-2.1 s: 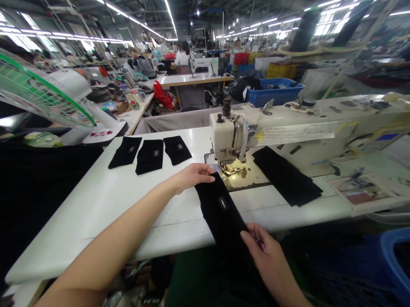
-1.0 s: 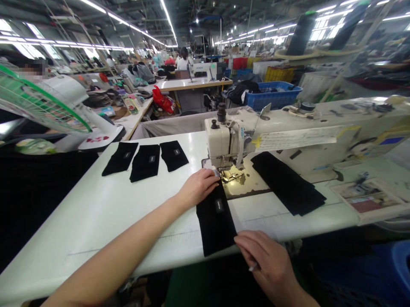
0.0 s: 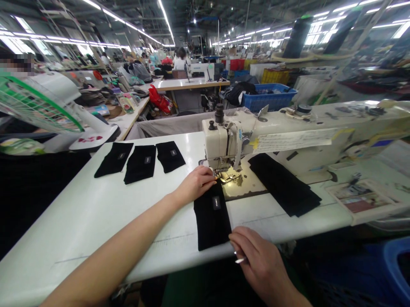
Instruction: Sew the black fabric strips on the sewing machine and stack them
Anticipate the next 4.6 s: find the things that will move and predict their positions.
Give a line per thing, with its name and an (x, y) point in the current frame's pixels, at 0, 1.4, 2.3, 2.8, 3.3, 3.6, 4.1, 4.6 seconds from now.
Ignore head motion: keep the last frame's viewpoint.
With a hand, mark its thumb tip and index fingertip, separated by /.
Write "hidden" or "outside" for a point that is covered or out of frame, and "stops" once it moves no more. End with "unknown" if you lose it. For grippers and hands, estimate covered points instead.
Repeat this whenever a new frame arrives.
black fabric strip with label: (212, 213) (211, 206) (207, 183) (205, 174) (200, 165) (199, 162) (198, 162) (185, 161)
black fabric strip with label: (284, 183) (284, 183) (284, 183) (284, 183) (275, 176) (294, 173) (297, 189) (263, 260)
thread snips: (240, 258) (240, 254) (231, 213) (257, 201) (284, 189) (313, 185) (355, 205) (296, 238)
left hand: (216, 182)/(217, 182) (221, 251)/(232, 242) (218, 216)/(224, 210) (215, 200)/(222, 196) (214, 188)/(219, 186) (214, 184)/(218, 183) (213, 183)/(218, 180) (209, 186)/(211, 181)
right hand: (240, 245)/(229, 241) (244, 247)/(228, 238) (232, 211)/(224, 208) (235, 196)/(227, 192) (277, 184)/(278, 186) (304, 177)/(299, 179) (326, 191)/(324, 189) (261, 234)/(256, 224)

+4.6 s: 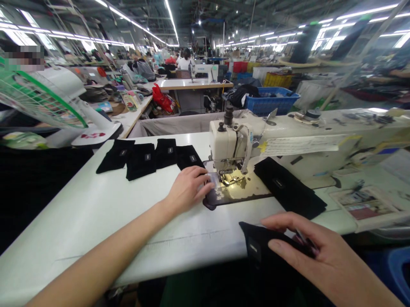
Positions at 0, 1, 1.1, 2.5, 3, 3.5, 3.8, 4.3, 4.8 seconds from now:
black fabric strip with label: (272, 264) (217, 227) (218, 228) (215, 216) (216, 215) (215, 214) (216, 214) (213, 208) (214, 204)
thread snips: (306, 243) (253, 266) (255, 269) (242, 260) (241, 259) (238, 257) (237, 259) (240, 266) (238, 251)
left hand: (215, 187)/(216, 182) (218, 181)/(220, 186) (218, 180)/(218, 184) (219, 189)/(224, 184) (219, 190)/(222, 182) (218, 188)/(222, 181) (219, 208)/(226, 204) (217, 255)/(233, 243) (220, 250)/(235, 237)
right hand: (270, 238)/(264, 227) (241, 250)/(235, 244) (241, 254)/(237, 246) (247, 251)/(232, 242) (246, 250)/(233, 246) (242, 248)/(231, 246) (245, 252)/(229, 243) (249, 258)/(229, 242) (248, 250)/(229, 236)

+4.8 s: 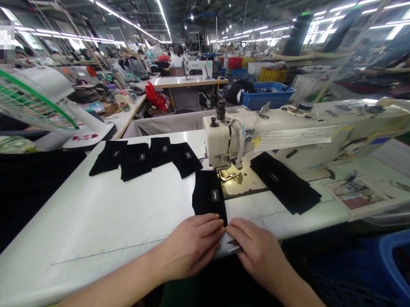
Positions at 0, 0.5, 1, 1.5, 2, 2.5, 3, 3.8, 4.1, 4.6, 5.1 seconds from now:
black fabric strip with label: (209, 200) (209, 193) (208, 184) (205, 174) (203, 167) (200, 161) (200, 161) (194, 164) (178, 165) (168, 160) (168, 160)
black fabric strip with label: (284, 182) (284, 182) (284, 182) (284, 182) (279, 177) (279, 179) (279, 179) (282, 188) (280, 196) (276, 217) (265, 242)
thread snips: (235, 246) (236, 233) (233, 219) (234, 208) (285, 193) (296, 194) (292, 195) (319, 195) (320, 202) (321, 219) (289, 224)
left hand: (217, 245)/(231, 232) (218, 233)/(230, 222) (219, 220)/(227, 211) (217, 207)/(225, 201) (216, 194)/(222, 190) (215, 186)/(219, 182) (214, 183)/(219, 180) (209, 185)/(205, 168) (190, 184)/(189, 169) (221, 221)/(218, 189) (252, 232)/(250, 200)
right hand: (245, 244)/(226, 232) (242, 233)/(225, 222) (237, 218)/(224, 210) (240, 207)/(228, 198) (283, 190)/(276, 184) (287, 189)/(288, 185) (282, 191)/(283, 189) (305, 186)/(303, 182) unknown

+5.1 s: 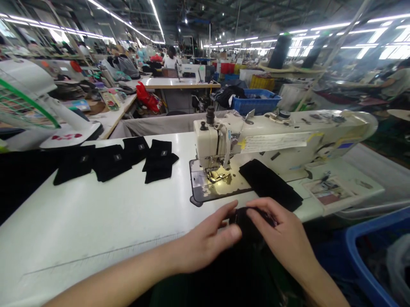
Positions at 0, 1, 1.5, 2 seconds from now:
black fabric strip with label: (247, 235) (204, 235) (204, 226) (202, 219)
thread snips: (269, 218) (247, 264) (241, 261) (237, 261)
left hand: (236, 226)/(236, 199) (210, 192)/(207, 193) (211, 186)/(208, 184) (206, 185)/(206, 187)
right hand: (250, 212)/(246, 211) (230, 255)/(223, 255) (223, 251)/(219, 247) (234, 245)/(219, 240)

